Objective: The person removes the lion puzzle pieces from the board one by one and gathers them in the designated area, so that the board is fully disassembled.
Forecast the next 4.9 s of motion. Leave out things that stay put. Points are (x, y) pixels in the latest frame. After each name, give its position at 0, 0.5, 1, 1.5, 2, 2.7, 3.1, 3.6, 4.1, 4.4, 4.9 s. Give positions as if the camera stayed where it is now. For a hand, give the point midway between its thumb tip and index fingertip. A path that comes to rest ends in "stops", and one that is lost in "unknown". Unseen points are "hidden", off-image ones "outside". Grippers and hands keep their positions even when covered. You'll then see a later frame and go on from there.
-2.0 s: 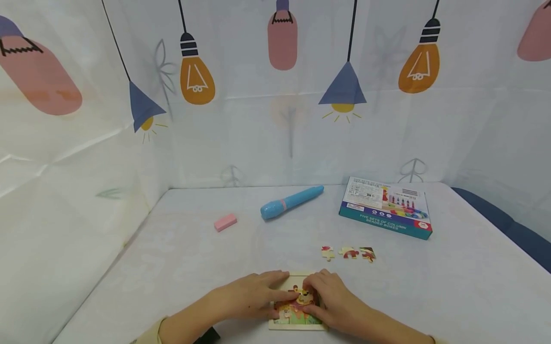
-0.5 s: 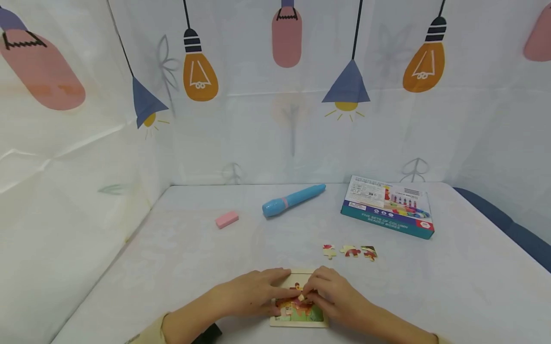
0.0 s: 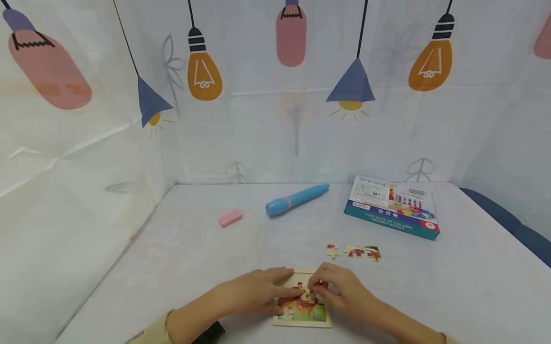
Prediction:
yellow and brown lion mane puzzle piece: (312, 293) (323, 288) (343, 286) (363, 273) (373, 271) (380, 271) stops
right hand: (312, 293) (320, 287) (342, 282) (361, 270) (372, 266) (378, 268) (378, 269) (378, 269) (378, 267) (380, 261) (385, 250)

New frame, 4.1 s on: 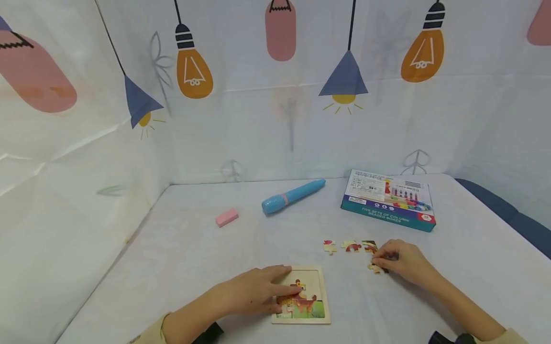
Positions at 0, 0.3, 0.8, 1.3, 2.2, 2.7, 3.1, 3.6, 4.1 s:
right hand: (376, 262) (378, 256) (382, 244) (356, 257) (309, 301) (302, 302) stops

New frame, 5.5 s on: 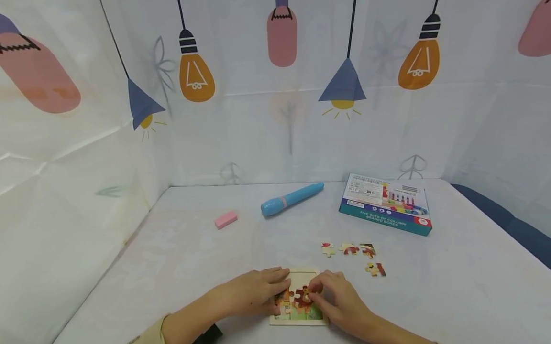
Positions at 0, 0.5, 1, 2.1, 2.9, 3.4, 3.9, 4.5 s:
red and yellow lion face puzzle piece: (303, 296) (312, 291) (324, 283) (349, 272) (355, 269) stops
right hand: (310, 297) (319, 293) (329, 285) (356, 272) (363, 265) stops

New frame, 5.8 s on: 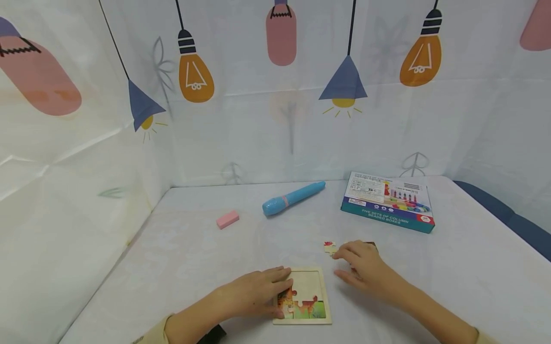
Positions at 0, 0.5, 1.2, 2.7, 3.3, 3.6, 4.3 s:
right hand: (337, 270) (318, 296) (299, 312) (296, 316) (294, 318) (291, 307) (291, 305)

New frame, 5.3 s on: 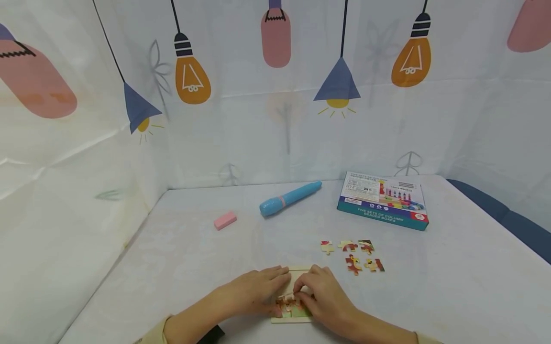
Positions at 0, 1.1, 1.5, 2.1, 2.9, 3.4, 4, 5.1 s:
orange and green puzzle piece: (286, 299) (286, 289) (293, 282) (322, 265) (336, 260) (333, 265) stops
right hand: (295, 299) (294, 294) (301, 284) (333, 267) (348, 261) (343, 267) stops

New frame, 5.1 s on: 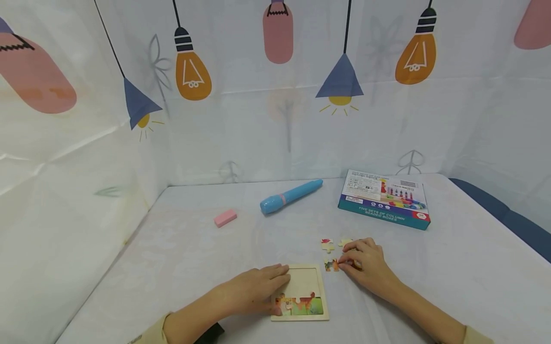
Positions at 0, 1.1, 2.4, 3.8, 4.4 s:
right hand: (342, 269) (341, 270) (315, 309) (317, 304) (321, 301)

